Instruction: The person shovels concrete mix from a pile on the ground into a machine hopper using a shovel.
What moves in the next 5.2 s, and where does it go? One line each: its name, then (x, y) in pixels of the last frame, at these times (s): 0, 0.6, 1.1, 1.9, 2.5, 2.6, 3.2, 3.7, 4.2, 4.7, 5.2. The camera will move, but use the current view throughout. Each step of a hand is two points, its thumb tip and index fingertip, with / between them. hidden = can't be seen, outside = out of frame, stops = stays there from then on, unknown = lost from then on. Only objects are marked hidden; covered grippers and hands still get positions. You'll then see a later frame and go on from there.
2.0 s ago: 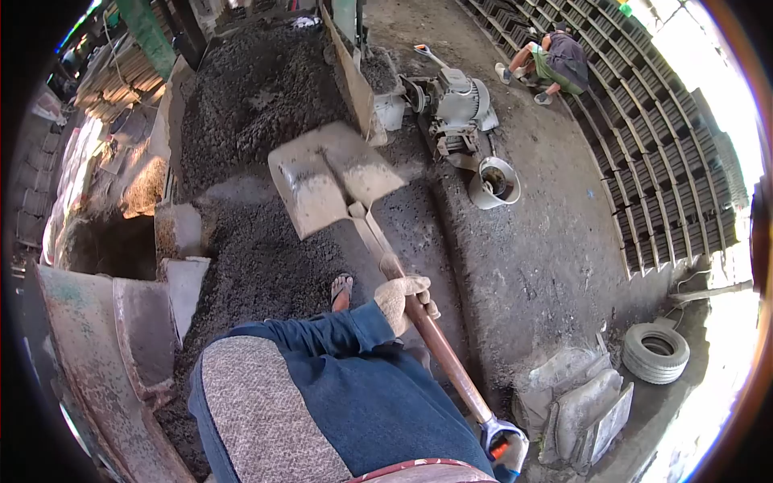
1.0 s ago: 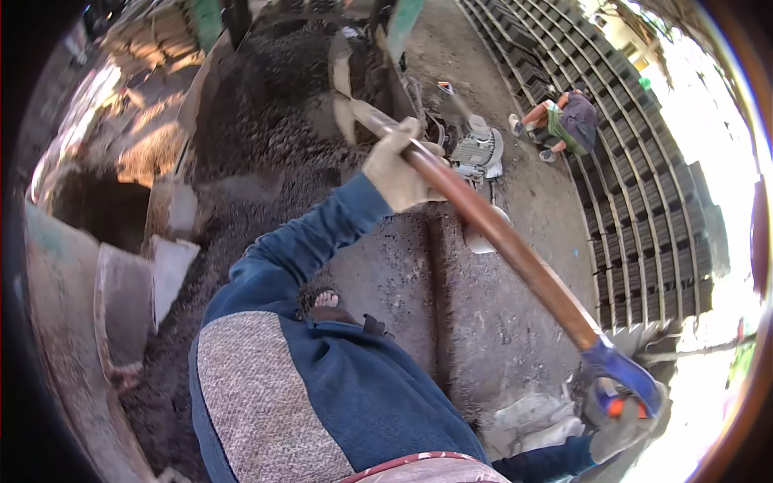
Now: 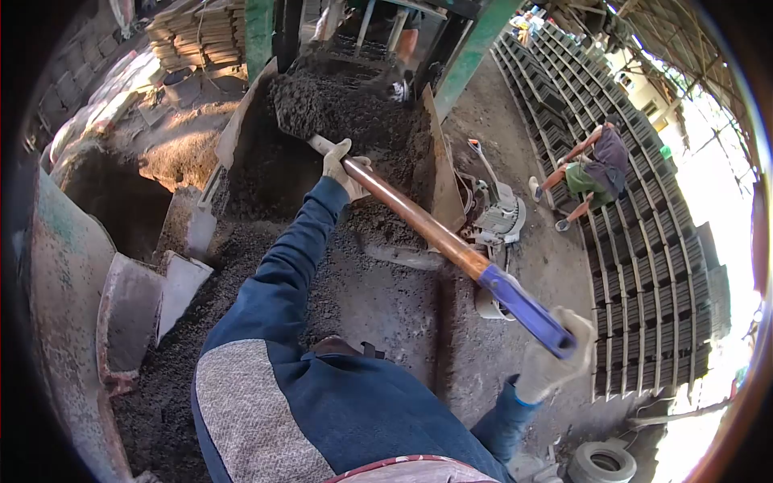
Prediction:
wooden shovel with blue and orange D-grip: (393, 202) (348, 280) (376, 436) outside outside outside (366, 475) (328, 425) outside (475, 479) (390, 481)
left hand: (346, 140)/(366, 160) (378, 303)/(393, 302) (317, 447)/(330, 448) outside outside outside outside outside outside (555, 477)/(553, 468) outside
right hand: (558, 313)/(566, 314) (486, 368)/(483, 365) (466, 354)/(464, 349) (385, 440)/(386, 438) outside outside (341, 467)/(343, 464) (301, 399)/(303, 399) (288, 435)/(283, 429) outside (372, 480)/(373, 477)

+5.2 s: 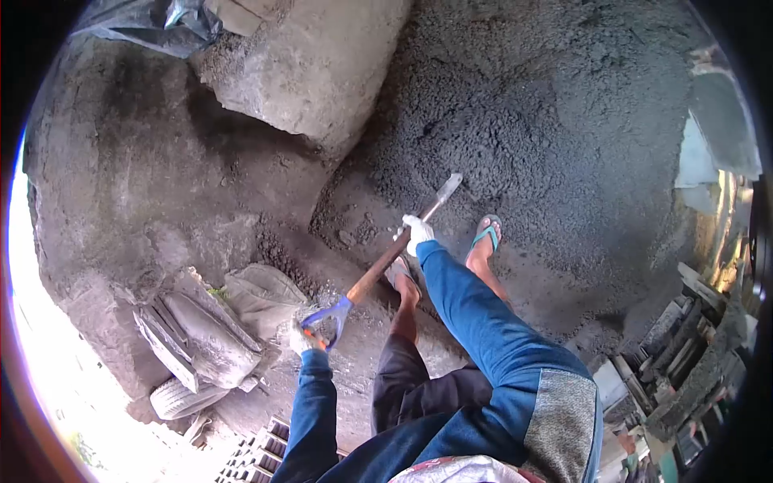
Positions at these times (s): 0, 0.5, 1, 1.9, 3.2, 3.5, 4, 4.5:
wooden shovel with blue and orange D-grip: (399, 245) (542, 288) hidden (549, 379) (600, 366) (609, 388) (621, 435) (580, 370)
left hand: (288, 318)/(304, 329) (354, 281)/(370, 304) unknown
right hand: (406, 215)/(408, 219) (567, 264)/(566, 263) unknown

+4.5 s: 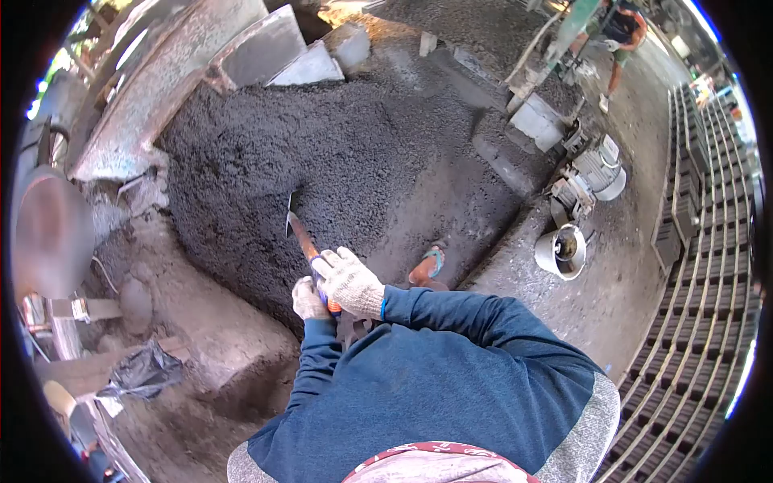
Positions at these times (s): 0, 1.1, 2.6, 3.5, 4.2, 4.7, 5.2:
wooden shovel with blue and orange D-grip: (304, 242) (509, 198) (425, 230) (408, 168) (448, 161) (416, 134) (438, 129)
left hand: (307, 276)/(312, 269) (505, 212)/(504, 215) (408, 200)/(412, 208) (410, 141)/(409, 145) (448, 183)/(445, 186) (395, 158)/(385, 166) (416, 139)/(406, 140)
right hand: (332, 292)/(326, 279) (551, 254)/(550, 256) (523, 306)/(521, 306) (484, 287)/(485, 287) (467, 223)/(469, 223) (391, 146)/(383, 153) (415, 155)/(413, 157)

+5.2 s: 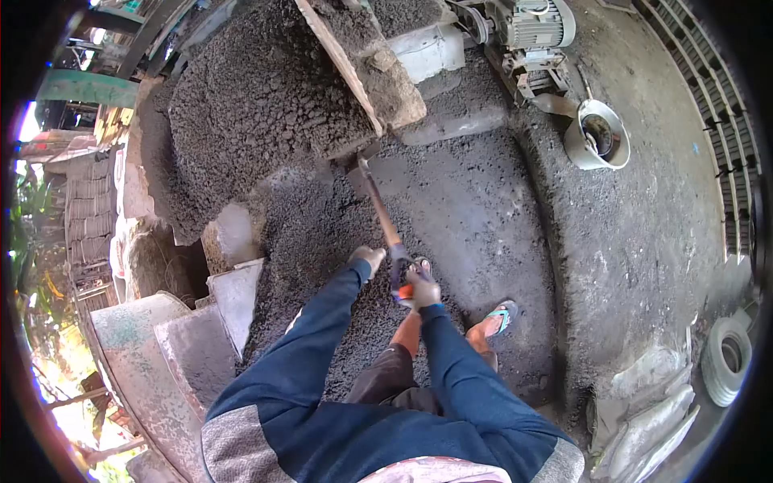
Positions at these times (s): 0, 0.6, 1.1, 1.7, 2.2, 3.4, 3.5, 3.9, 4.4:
wooden shovel with blue and orange D-grip: (383, 217) (462, 302) (507, 359) (425, 317) (190, 225) (428, 384) (444, 393) (467, 380) (411, 416)
left hand: (382, 251)/(377, 261) (463, 286)/(462, 289) (492, 325)/(503, 332) (367, 296)/(369, 309) (163, 115)/(171, 132) (443, 472)/(458, 446) (457, 467)/(472, 435) (485, 438)/(496, 420) (363, 380)/(403, 389)
right hand: (405, 273)/(405, 272) (509, 380)/(514, 377) (612, 429)/(612, 430) (604, 384)/(604, 386) (570, 451)/(587, 461) (589, 393)/(592, 386) (595, 399)/(598, 392) (597, 424)/(594, 423) (578, 478)/(571, 478)

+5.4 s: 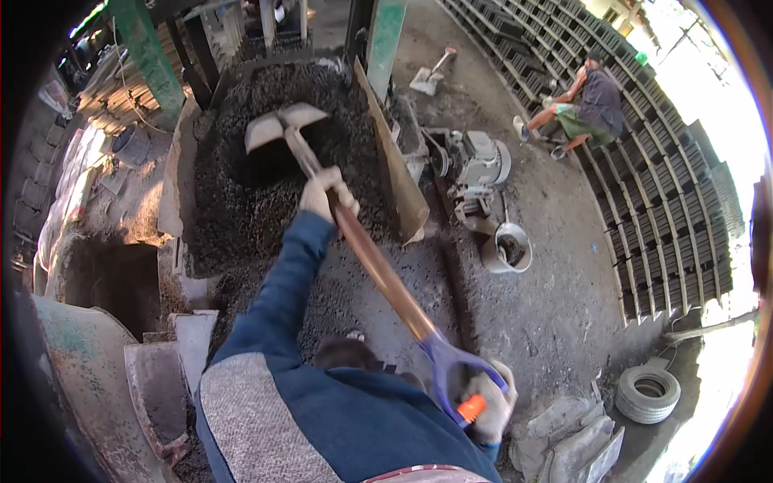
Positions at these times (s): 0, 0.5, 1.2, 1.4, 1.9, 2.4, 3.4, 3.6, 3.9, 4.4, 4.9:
wooden shovel with blue and orange D-grip: (350, 227) (411, 330) (386, 304) (372, 263) (483, 330) (342, 379) (391, 377) (416, 414) (434, 438) (461, 467) (485, 402)
left hand: (336, 177)/(336, 186) (439, 352)/(439, 352) (388, 270)/(392, 275) (353, 179)/(355, 193) (429, 280)/(494, 303) (291, 275)/(367, 275) (333, 383)/(346, 387) (360, 444)/(374, 442) (391, 428)/(402, 430) (428, 436)/(437, 436) (511, 397)/(518, 400)
right hand: (487, 385)/(492, 366) (506, 455)/(507, 451) (474, 444)/(475, 438) (462, 399)/(458, 391) (672, 443)/(680, 437) unknown

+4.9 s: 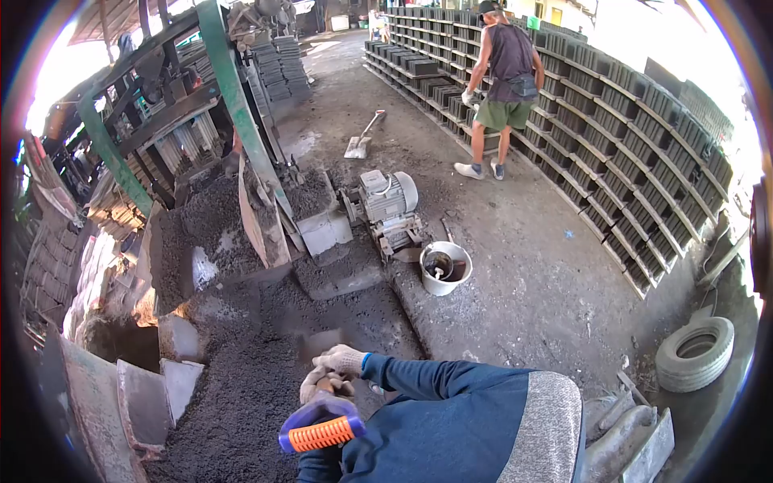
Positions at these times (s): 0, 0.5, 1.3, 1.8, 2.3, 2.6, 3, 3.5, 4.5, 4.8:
wooden shovel with blue and orange D-grip: (324, 389) (353, 332) (370, 416) (346, 478) (430, 475) (477, 476) (387, 466) (285, 435) (493, 456) (467, 462)
left hand: (317, 372)/(332, 379) (297, 347)/(316, 341) outside/(331, 474) outside outside/(535, 481) (539, 475)/(545, 470) outside/(472, 482) outside (594, 444)/(592, 428) (557, 456)/(554, 443)
right hand: (318, 364)/(323, 371) (360, 325)/(363, 329) (367, 389)/(367, 386) (322, 416)/(326, 419) outside outside (370, 467)/(371, 464) (258, 432)/(260, 429) (476, 473)/(477, 471) (455, 473)/(455, 471)

